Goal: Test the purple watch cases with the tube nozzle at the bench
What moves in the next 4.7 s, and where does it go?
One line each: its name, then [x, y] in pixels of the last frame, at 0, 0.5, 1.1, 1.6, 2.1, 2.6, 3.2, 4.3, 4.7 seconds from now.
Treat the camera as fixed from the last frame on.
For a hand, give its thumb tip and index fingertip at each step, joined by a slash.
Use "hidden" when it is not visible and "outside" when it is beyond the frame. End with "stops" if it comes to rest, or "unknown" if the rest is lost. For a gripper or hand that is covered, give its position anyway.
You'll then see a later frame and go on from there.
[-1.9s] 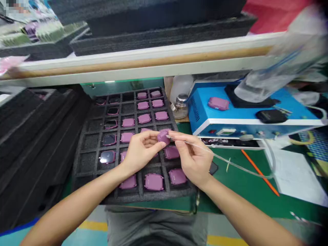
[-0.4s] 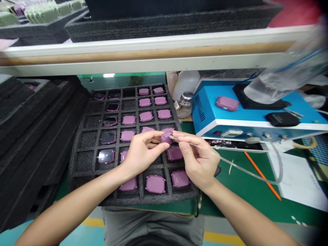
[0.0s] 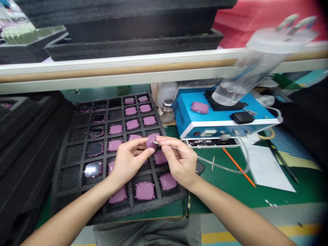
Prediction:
clear tube with metal nozzle: [209, 162] [212, 161] [212, 161] [212, 162] [211, 162] [211, 162] [211, 164] [208, 148] [215, 159]
purple watch case: [152, 142] [153, 140] [153, 140] [153, 141] [153, 141] [153, 141] [152, 141] [116, 115] [116, 115]
purple watch case: [93, 169] [93, 169] [93, 169] [93, 169] [93, 169] [93, 169] [93, 169] [94, 175] [140, 146]
left hand: [157, 150]/[154, 141] [157, 149]/[152, 140] [158, 149]/[153, 140] [157, 149]/[152, 141] [157, 149]/[153, 141] [157, 151]/[154, 141] [157, 150]/[153, 141] [94, 179]/[99, 169] [143, 146]/[142, 139]
right hand: [164, 146]/[159, 145] [165, 145]/[159, 144] [165, 144]/[159, 145] [165, 145]/[159, 144] [164, 146]/[159, 145] [163, 146]/[159, 145] [163, 146]/[158, 145] [170, 149]/[166, 146] [170, 147]/[165, 147]

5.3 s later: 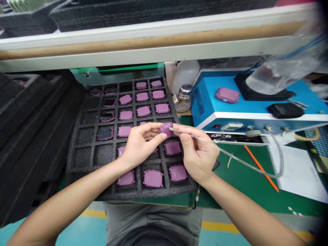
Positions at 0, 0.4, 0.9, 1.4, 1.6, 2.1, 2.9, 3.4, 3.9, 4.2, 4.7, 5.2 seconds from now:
clear tube with metal nozzle: [231, 155] [229, 155] [229, 154] [237, 154] [236, 154] [237, 154] [236, 155] [237, 155] [238, 155] [237, 155] [240, 153] [234, 161]
purple watch case: [167, 130] [166, 130] [166, 129] [168, 127] [168, 126] [168, 126] [166, 127] [166, 127] [165, 127] [165, 127] [146, 110] [126, 88]
left hand: [171, 136]/[168, 127] [170, 137]/[168, 127] [170, 137]/[168, 127] [170, 134]/[167, 125] [170, 134]/[167, 125] [170, 134]/[166, 125] [170, 134]/[166, 126] [170, 134]/[166, 125] [171, 133]/[166, 125] [170, 133]/[165, 124] [141, 106]/[147, 101] [112, 106]/[115, 99]

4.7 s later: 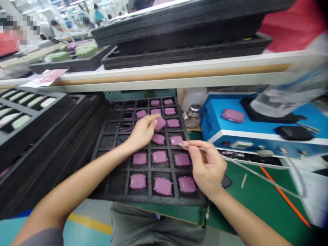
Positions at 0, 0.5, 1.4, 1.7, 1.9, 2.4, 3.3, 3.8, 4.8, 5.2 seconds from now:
clear tube with metal nozzle: [243, 165] [238, 172] [236, 170] [231, 169] [229, 168] [229, 168] [240, 168] stops
purple watch case: [159, 123] [142, 104] stops
purple watch case: [122, 141] [122, 141] [172, 143] [173, 143] [173, 144] [173, 144] [172, 140] stops
left hand: [155, 120]/[160, 116] [131, 119]/[134, 113] [175, 150]/[173, 141] [176, 150]/[175, 143] [176, 151]/[175, 144] [176, 151]/[175, 144] [174, 148]/[172, 141] stops
right hand: [189, 147]/[186, 145] [191, 148]/[187, 147] [186, 149]/[182, 145] [186, 150]/[182, 146] [186, 150]/[182, 146] [186, 149]/[182, 146] [185, 144]/[180, 144] stops

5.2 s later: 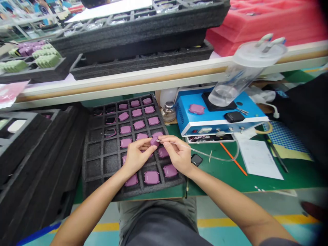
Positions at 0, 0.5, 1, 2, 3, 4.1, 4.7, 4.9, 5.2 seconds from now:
purple watch case: [155, 141] [154, 139] [154, 139] [114, 191] stops
purple watch case: [110, 133] [110, 133] [110, 133] [114, 133] [157, 143] [156, 142] [155, 141] stops
left hand: [157, 147]/[155, 140] [156, 145]/[154, 139] [157, 146]/[154, 140] [112, 138]/[115, 131] [160, 146]/[156, 140] [158, 146]/[156, 140] [159, 144]/[155, 138] stops

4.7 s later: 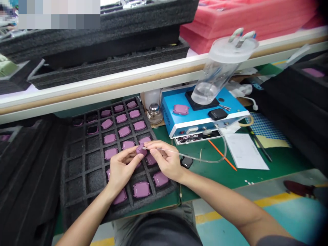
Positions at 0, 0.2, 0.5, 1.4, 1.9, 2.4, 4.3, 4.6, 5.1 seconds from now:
clear tube with metal nozzle: [193, 158] [193, 158] [193, 157] [193, 158] [193, 159] [192, 159] [188, 161] [185, 161] [190, 156]
purple watch case: [141, 150] [141, 149] [141, 149] [141, 149] [142, 150] [141, 151] [95, 185] stops
purple watch case: [92, 130] [92, 130] [92, 130] [92, 130] [92, 130] [92, 130] [98, 133] [103, 136] [116, 144]
left hand: [145, 154]/[141, 147] [146, 154]/[140, 147] [146, 154]/[141, 146] [146, 154]/[140, 147] [146, 156]/[142, 148] [145, 155]/[141, 148] [102, 136]/[102, 129] [98, 136]/[98, 127] [118, 137]/[125, 135]

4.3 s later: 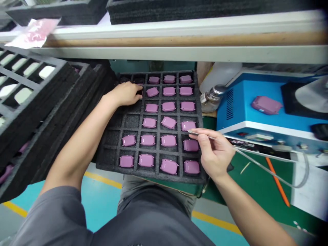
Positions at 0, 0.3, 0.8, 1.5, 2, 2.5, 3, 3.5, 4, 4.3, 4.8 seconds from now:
clear tube with metal nozzle: [251, 159] [245, 157] [257, 155] [252, 159] [250, 158] [252, 157] [257, 157] stops
purple watch case: [138, 92] [146, 96] [165, 107] [184, 127] [184, 127] [185, 126] [182, 124] stops
left hand: [139, 98]/[140, 90] [136, 96]/[138, 87] [165, 102]/[169, 103] [184, 126]/[188, 119] [183, 126]/[187, 119] [185, 126]/[188, 118] [187, 123]/[185, 116] stops
right hand: [199, 134]/[194, 132] [198, 136]/[193, 134] [203, 133]/[197, 131] [201, 132]/[197, 128] [200, 132]/[197, 127] [200, 131]/[197, 127] [202, 128]/[198, 124] stops

